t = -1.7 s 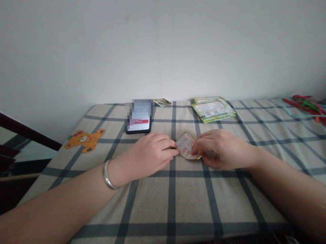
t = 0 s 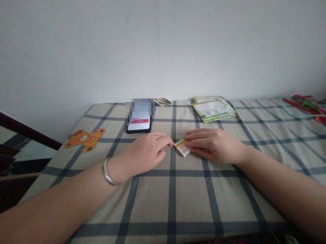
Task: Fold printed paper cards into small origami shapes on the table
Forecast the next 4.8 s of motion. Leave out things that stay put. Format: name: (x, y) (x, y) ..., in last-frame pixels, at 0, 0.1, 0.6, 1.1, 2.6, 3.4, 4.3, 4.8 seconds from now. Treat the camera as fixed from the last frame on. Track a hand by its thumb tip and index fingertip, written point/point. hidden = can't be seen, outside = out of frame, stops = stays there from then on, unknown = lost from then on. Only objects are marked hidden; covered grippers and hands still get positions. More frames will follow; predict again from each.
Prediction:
left hand: (163, 147)/(173, 147) (164, 147)/(174, 146) (165, 149)/(176, 148) (166, 152)/(177, 149) (172, 155)/(180, 148) (172, 155)/(181, 146) (173, 157)/(182, 147) (171, 154)/(178, 147)
right hand: (193, 152)/(183, 148) (192, 151)/(183, 148) (193, 151)/(183, 148) (193, 144)/(186, 139) (192, 139)/(184, 136) (191, 137)/(183, 134) stops

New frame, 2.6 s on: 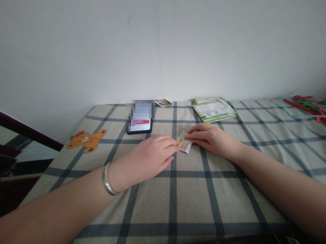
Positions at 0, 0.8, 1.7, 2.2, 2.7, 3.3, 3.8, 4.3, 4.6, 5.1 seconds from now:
left hand: (173, 156)/(180, 149) (173, 156)/(182, 148) (174, 158)/(183, 148) (172, 155)/(179, 148) (169, 152)/(177, 149) (167, 148)/(175, 145) (168, 152)/(177, 148) (173, 156)/(178, 146) (174, 154)/(180, 147) (173, 153)/(179, 148)
right hand: (192, 141)/(184, 138) (192, 138)/(183, 135) (194, 140)/(185, 136) (193, 138)/(183, 135) (188, 152)/(180, 144) (187, 152)/(179, 144) (187, 151)/(179, 143) (187, 149)/(179, 141) (186, 150)/(178, 140) (187, 149)/(180, 137)

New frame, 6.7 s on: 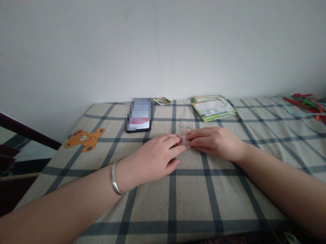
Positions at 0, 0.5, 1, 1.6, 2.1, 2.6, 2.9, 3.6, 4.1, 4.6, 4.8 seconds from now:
left hand: (178, 160)/(188, 148) (180, 160)/(189, 147) (181, 159)/(189, 148) (181, 159)/(189, 148) (181, 159)/(189, 148) (181, 160)/(190, 147) (182, 160)/(190, 148) (174, 158)/(181, 148) (171, 152)/(175, 147) (170, 150)/(174, 143) (169, 148)/(175, 137)
right hand: (195, 147)/(188, 148) (195, 147)/(188, 148) (198, 143)/(192, 144) (196, 142)/(193, 141) (198, 136)/(191, 135) (196, 138)/(196, 141) (197, 147)/(198, 150) (195, 151)/(191, 152) (190, 139)/(189, 134) (187, 147)/(183, 126) (187, 148)/(183, 125)

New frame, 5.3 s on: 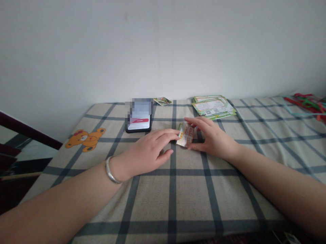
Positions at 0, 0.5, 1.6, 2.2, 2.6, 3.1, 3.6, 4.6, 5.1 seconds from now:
folded printed paper card: (185, 136) (186, 142) (183, 141) (182, 142) (181, 141) (180, 141) stops
left hand: (170, 149)/(181, 140) (171, 149)/(183, 135) (170, 147)/(177, 145) (173, 147)/(177, 148) (172, 146)/(175, 146) (172, 150)/(178, 149) (172, 153)/(180, 152) (172, 155)/(181, 153) (173, 157)/(183, 149)
right hand: (188, 146)/(185, 120) (195, 132)/(192, 132) (197, 147)/(188, 144) (196, 146)/(183, 146) (194, 154)/(185, 151) (193, 152)/(187, 151) (192, 147)/(189, 146) (192, 144)/(185, 142) (191, 143)/(183, 141)

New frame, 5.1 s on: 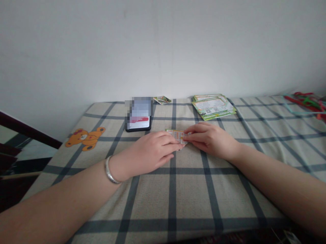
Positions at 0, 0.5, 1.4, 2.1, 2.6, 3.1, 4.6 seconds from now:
right hand: (191, 141)/(183, 140) (191, 141)/(186, 141) (190, 138)/(185, 139) (189, 145)/(184, 144) (189, 146)/(184, 145) (189, 145)/(185, 146) (197, 136)/(196, 137)

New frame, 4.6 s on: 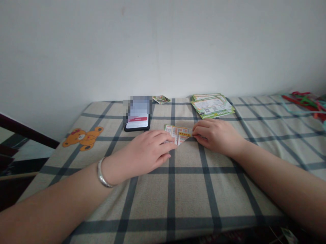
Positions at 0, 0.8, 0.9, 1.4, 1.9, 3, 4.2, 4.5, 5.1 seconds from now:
folded printed paper card: (178, 134) (178, 134) (178, 133) (175, 138) (179, 137) (188, 142) (179, 134) stops
left hand: (169, 155)/(176, 147) (170, 154)/(178, 145) (170, 153)/(178, 144) (172, 149)/(171, 148) (169, 143)/(169, 146) (166, 139)/(171, 128) (172, 156)/(180, 143) (171, 157)/(178, 143) (172, 160)/(183, 145)
right hand: (196, 136)/(195, 136) (194, 133)/(193, 134) (194, 133)/(194, 134) (188, 144)/(189, 144) (187, 142)/(184, 138) (189, 131)/(186, 129) (194, 135)/(186, 135) (198, 140)/(180, 133) (192, 139)/(188, 140)

